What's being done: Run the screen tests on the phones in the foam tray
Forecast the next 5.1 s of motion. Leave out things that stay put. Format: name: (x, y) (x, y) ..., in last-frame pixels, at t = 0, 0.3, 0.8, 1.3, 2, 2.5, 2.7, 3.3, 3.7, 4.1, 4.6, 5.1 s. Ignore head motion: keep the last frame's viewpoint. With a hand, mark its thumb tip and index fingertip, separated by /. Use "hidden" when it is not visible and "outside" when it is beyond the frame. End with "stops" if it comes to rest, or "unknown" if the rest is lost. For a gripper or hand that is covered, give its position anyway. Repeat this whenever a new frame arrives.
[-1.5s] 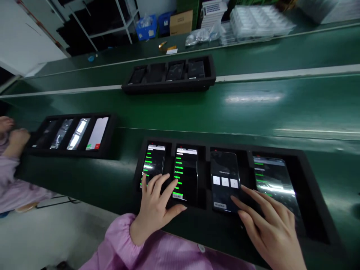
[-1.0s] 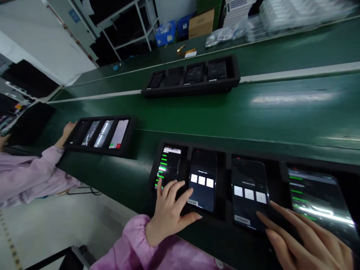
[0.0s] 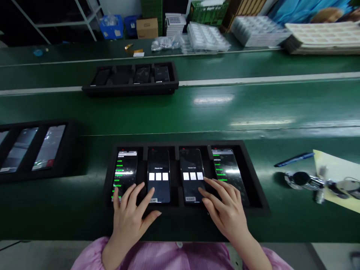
left hand: (156, 207)/(153, 189) (155, 206)/(153, 189) (155, 206)/(153, 190) (172, 196)/(166, 177) (114, 204)/(111, 191) (118, 209)/(114, 192) (149, 216)/(145, 195) (180, 228)/(174, 204) (195, 201)/(186, 178) (180, 214)/(178, 196) (191, 212)/(184, 190) (198, 224)/(190, 197)
right hand: (207, 194)/(200, 190) (195, 190)/(190, 179) (251, 195)/(237, 186) (216, 201)/(207, 188) (203, 204)/(196, 194) (202, 204)/(197, 195) (202, 204)/(197, 195) (202, 201)/(197, 195) (227, 206)/(217, 197) (258, 208)/(245, 191) (264, 220)/(243, 206) (263, 221)/(239, 205)

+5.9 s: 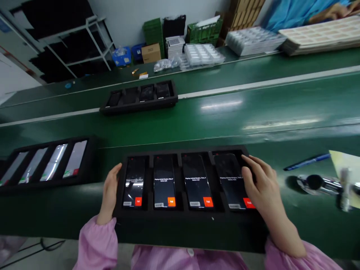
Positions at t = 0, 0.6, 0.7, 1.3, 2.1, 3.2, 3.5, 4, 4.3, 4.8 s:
left hand: (106, 173)/(117, 164) (121, 174)/(122, 170) (122, 174)/(123, 169) (123, 193)/(121, 183) (123, 196)/(121, 183) (155, 224)/(155, 204) (181, 225)/(186, 207) (191, 213)/(189, 198) (196, 217)/(191, 200) (205, 229)/(197, 205)
right hand: (245, 167)/(241, 153) (252, 167)/(246, 159) (251, 165)/(245, 159) (210, 210)/(202, 201) (163, 208)/(160, 199) (264, 228)/(245, 214) (263, 224)/(244, 208) (256, 218)/(238, 207) (272, 221)/(248, 205) (241, 171)/(228, 168)

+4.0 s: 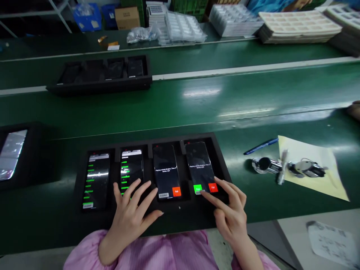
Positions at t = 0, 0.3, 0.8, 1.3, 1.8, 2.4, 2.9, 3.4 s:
left hand: (157, 204)/(156, 189) (161, 208)/(159, 191) (168, 218)/(164, 195) (107, 165)/(109, 162) (85, 176)/(85, 163) (92, 175)/(95, 166) (91, 175)/(94, 165) (125, 171)/(128, 162)
right hand: (214, 201)/(201, 192) (227, 203)/(209, 191) (206, 159)/(196, 156) (174, 159)/(176, 154) (194, 159)/(193, 154) (190, 160)/(189, 154) (157, 162)/(158, 158) (158, 162)/(158, 158)

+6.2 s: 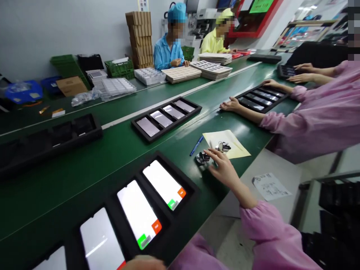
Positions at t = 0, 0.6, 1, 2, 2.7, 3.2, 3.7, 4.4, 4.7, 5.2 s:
clear screen film with barcode label: (164, 184) (164, 184) (164, 184) (164, 184) (164, 184) (161, 194) (151, 170) (150, 171) (154, 170) (158, 189)
tinted transparent plastic sheet: hidden hidden hidden hidden hidden hidden hidden hidden (128, 203) (145, 260)
right hand: (211, 164)/(203, 151) (197, 168)/(188, 157) (171, 176)/(163, 165) (144, 174)/(148, 175) unknown

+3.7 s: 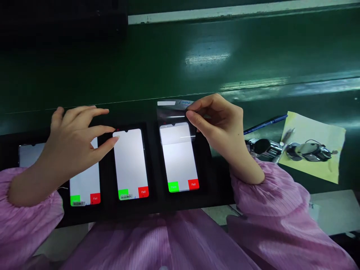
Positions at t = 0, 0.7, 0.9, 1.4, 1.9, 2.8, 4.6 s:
clear screen film with barcode label: (175, 122) (175, 124) (181, 125) (174, 151) stops
tinted transparent plastic sheet: hidden hidden (130, 151) (130, 217) (103, 252) (122, 162) (52, 216)
left hand: (114, 135)/(111, 132) (114, 131)/(115, 132) (119, 160)/(120, 160) (98, 224)/(114, 224) (65, 269)/(88, 268) (70, 145)/(78, 139) outside
right hand: (185, 112)/(190, 114) (189, 119)/(195, 118) (196, 127)/(204, 126) (183, 168)/(175, 142) (154, 227)/(151, 216) (117, 212)/(123, 208) (92, 229)/(84, 231)

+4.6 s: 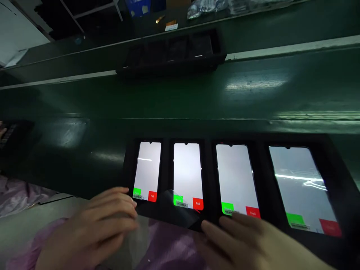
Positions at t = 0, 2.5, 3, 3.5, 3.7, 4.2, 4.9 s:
clear screen film with barcode label: (147, 172) (147, 172) (147, 172) (145, 151) (145, 143) (157, 127) (143, 152)
tinted transparent plastic sheet: (170, 209) (121, 189) (131, 170) hidden hidden hidden hidden
left hand: (122, 222)/(138, 228) (98, 180)/(102, 182) (123, 149)/(127, 151) (128, 140)/(130, 130) (128, 134)/(136, 128) (124, 131)/(136, 129) (123, 132)/(135, 129)
right hand: (213, 240)/(201, 238) (156, 222)/(151, 216) unknown

